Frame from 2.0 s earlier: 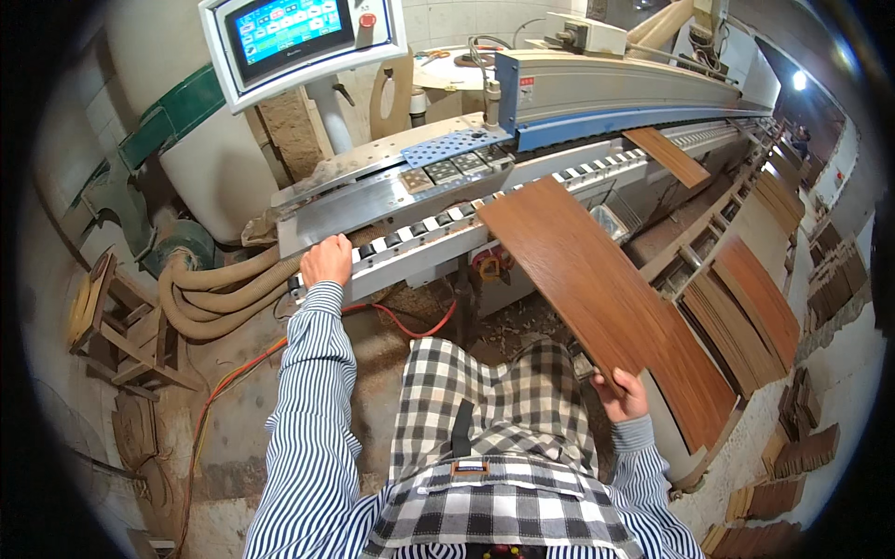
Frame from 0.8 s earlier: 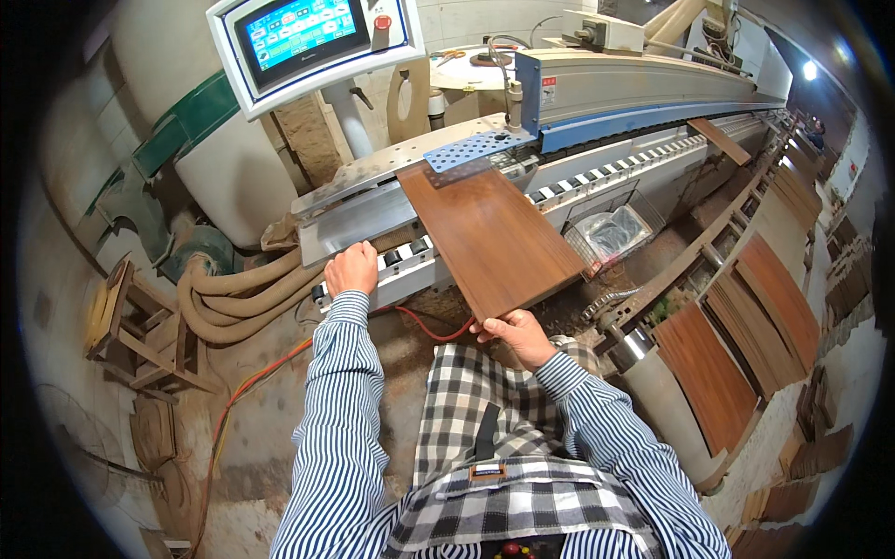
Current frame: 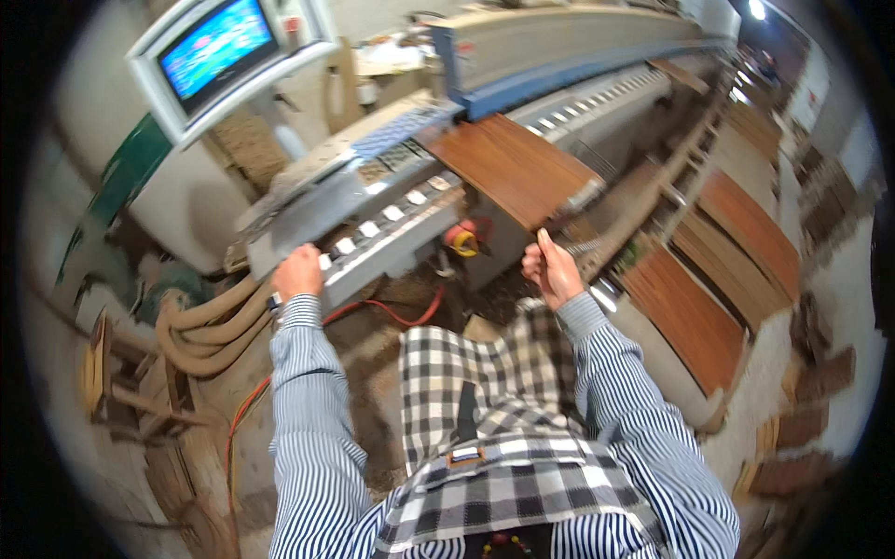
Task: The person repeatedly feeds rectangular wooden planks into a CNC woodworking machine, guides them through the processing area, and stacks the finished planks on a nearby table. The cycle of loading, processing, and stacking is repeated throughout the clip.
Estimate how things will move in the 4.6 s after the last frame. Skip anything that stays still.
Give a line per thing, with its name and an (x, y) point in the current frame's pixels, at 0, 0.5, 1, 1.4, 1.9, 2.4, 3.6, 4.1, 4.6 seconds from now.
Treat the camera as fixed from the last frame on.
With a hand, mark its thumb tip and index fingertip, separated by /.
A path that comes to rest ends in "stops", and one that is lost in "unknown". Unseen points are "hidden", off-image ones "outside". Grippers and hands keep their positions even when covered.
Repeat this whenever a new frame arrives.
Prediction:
brown wood-grain plank: (512, 165) (606, 105) (606, 105) (606, 105) (606, 105) (606, 105) (606, 105) hidden hidden
brown wood-grain plank: (685, 319) (682, 310) (668, 328) (617, 278) (386, 235) (320, 246) (464, 181) (606, 113) (606, 113)
right hand: (544, 233)/(529, 251) (708, 388)/(714, 387) (664, 401)/(661, 398) (658, 370)/(654, 360) (478, 292)/(466, 290) (398, 326)/(387, 320) (499, 249)/(495, 262) (701, 340)/(714, 332) (692, 390)/(695, 395)

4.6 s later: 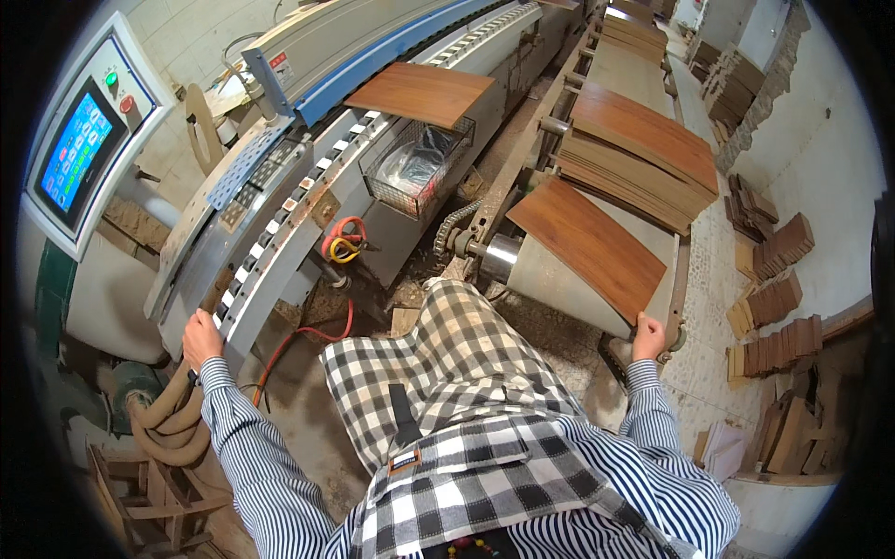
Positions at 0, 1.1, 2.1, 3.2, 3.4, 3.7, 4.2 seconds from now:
brown wood-grain plank: (589, 247) (308, 251) (242, 267) (354, 149) outside stops
left hand: (199, 309)/(201, 316) (207, 307)/(214, 320) (206, 307)/(214, 321) (201, 306)/(204, 308) (327, 272)/(333, 272) (490, 231)/(493, 221) (549, 200)/(534, 177)
right hand: (638, 314)/(644, 317) (425, 285)/(414, 272) (327, 314)/(325, 314) (400, 197)/(402, 218) (478, 198)/(463, 211) (677, 254)/(670, 254) (712, 215)/(705, 217)

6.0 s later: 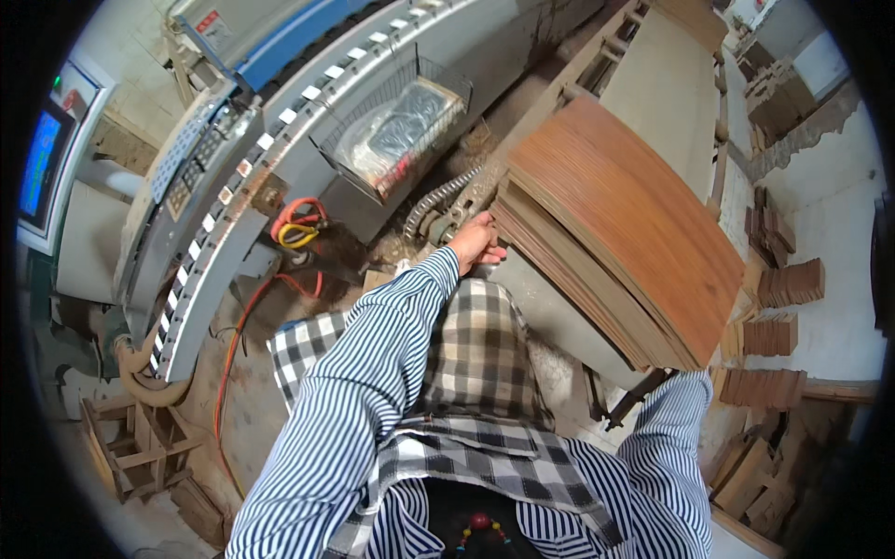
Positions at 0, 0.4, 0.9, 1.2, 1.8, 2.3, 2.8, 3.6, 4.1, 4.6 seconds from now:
brown wood-grain plank: (632, 218) (638, 224) (572, 319) (300, 286) (153, 325) (180, 265) (262, 161) (282, 46) stops
brown wood-grain plank: hidden hidden hidden (645, 228) (645, 228) (645, 228) (645, 228) (620, 286) (328, 319) (169, 334)
left hand: (491, 234)/(495, 211) (523, 185)/(527, 137) (423, 258)/(402, 229) (293, 313)/(299, 298) (209, 333)/(189, 313) (248, 258)/(226, 240) (301, 170)/(283, 162) (494, 223)/(475, 217) (294, 301)/(287, 276) (213, 361)/(205, 333)
right hand: (725, 301)/(712, 294) (726, 316)/(724, 296) (675, 388)/(662, 360) (468, 296)/(457, 274) (333, 335)/(322, 307) (453, 353)/(442, 345) (680, 352)/(683, 333) (720, 376)/(704, 363) (541, 308)/(527, 294) (275, 319)/(274, 323)

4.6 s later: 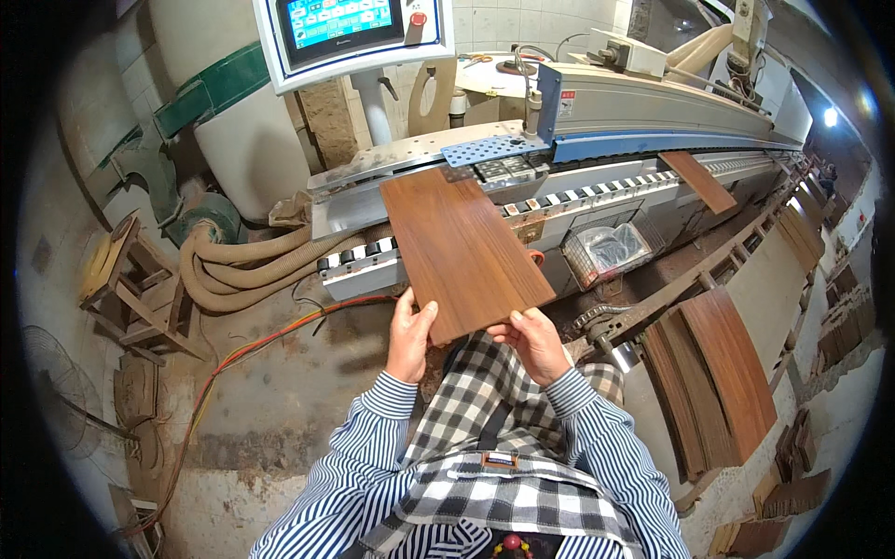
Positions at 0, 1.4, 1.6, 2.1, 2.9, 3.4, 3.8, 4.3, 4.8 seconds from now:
brown wood-grain plank: (463, 252) (523, 229) (549, 224) (602, 215) (699, 190) stops
brown wood-grain plank: (731, 366) (731, 366) (731, 366) (731, 366) (711, 385) (587, 309) (469, 256) (454, 239) (481, 236)
left hand: (432, 303)/(424, 281) (478, 267)/(461, 244) (504, 258)/(485, 234) (560, 234)/(541, 217) (643, 339)/(633, 335) (539, 309)/(533, 297) (439, 304)/(439, 294) (413, 290)/(400, 266) (423, 285)/(408, 261)
right hand: (517, 309)/(504, 313) (566, 422)/(565, 415) (572, 422)/(571, 413) (727, 441)/(734, 430) (738, 485)/(727, 480) (664, 374)/(653, 369) (531, 315)/(517, 320) (555, 380)/(553, 371) (569, 422)/(570, 414)

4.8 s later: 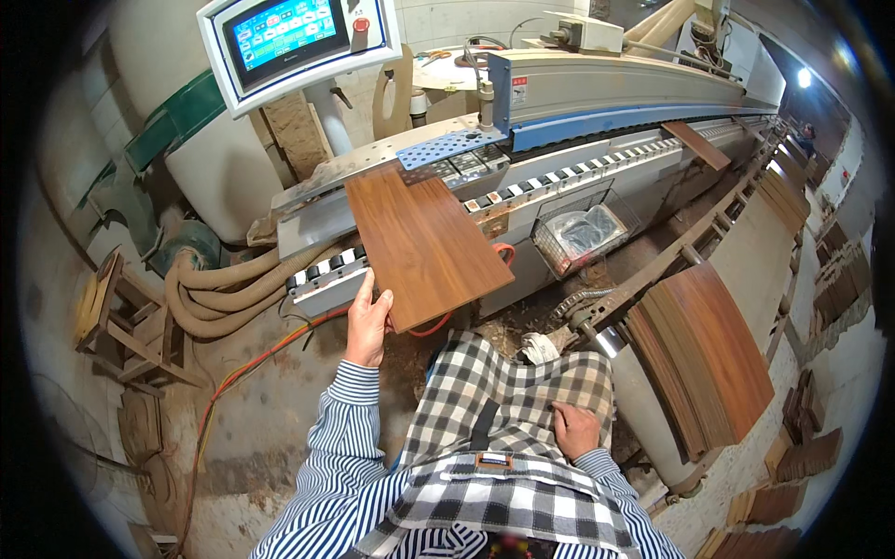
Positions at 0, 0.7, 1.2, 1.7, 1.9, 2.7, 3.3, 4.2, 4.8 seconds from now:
brown wood-grain plank: (424, 243) (519, 220) (599, 204) (663, 173) stops
brown wood-grain plank: (720, 345) (720, 345) (720, 345) (721, 342) (712, 349) (507, 282) (404, 245) (445, 239) (518, 211)
left hand: (389, 294)/(373, 270) (471, 254)/(454, 234) (526, 219)/(511, 204) (658, 312)/(659, 273) (655, 309)/(644, 286) (480, 305)/(469, 291) (386, 305)/(363, 283) (412, 290)/(394, 266) (498, 251)/(472, 232)
right hand: (559, 414)/(558, 406) (560, 415)/(559, 408) (685, 418)/(687, 405) (748, 426)/(750, 418) (748, 442)/(745, 432) (594, 330)/(582, 318) (488, 312)/(472, 310) (562, 417)/(562, 407) (577, 416)/(575, 406)

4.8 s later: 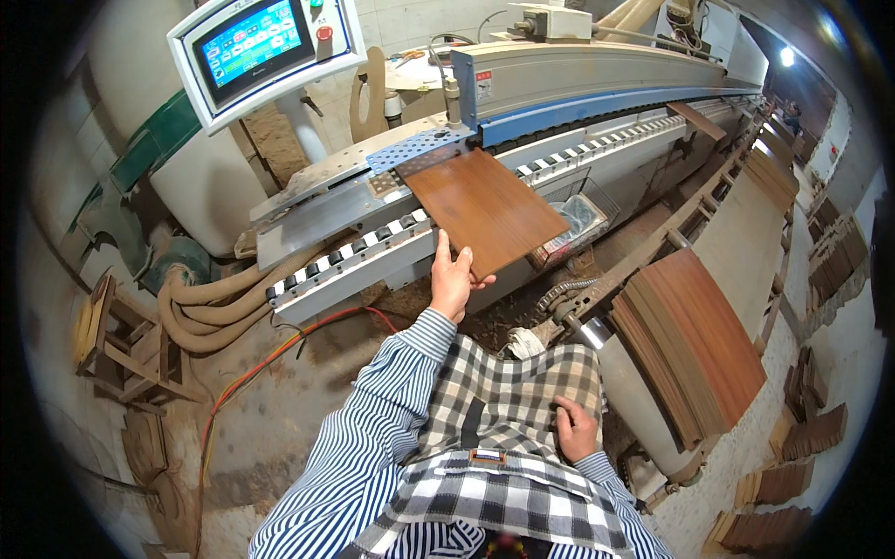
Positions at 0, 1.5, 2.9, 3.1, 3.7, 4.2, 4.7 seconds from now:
brown wood-grain plank: (481, 208) (703, 121) stops
brown wood-grain plank: (708, 331) (644, 372) (363, 255) (369, 253) (437, 229) (507, 199) (554, 176)
left hand: (467, 249)/(442, 232) (560, 326)/(549, 314) (339, 316)/(325, 291) (342, 313)/(327, 289) (414, 275)/(393, 252) (495, 232)/(466, 216) (609, 286)/(610, 250)
right hand: (564, 411)/(560, 400) (716, 435)/(706, 425) (548, 412)/(547, 400) (542, 414)/(541, 401) (541, 415)/(540, 404) (620, 407)/(620, 393) (739, 420)/(746, 413)

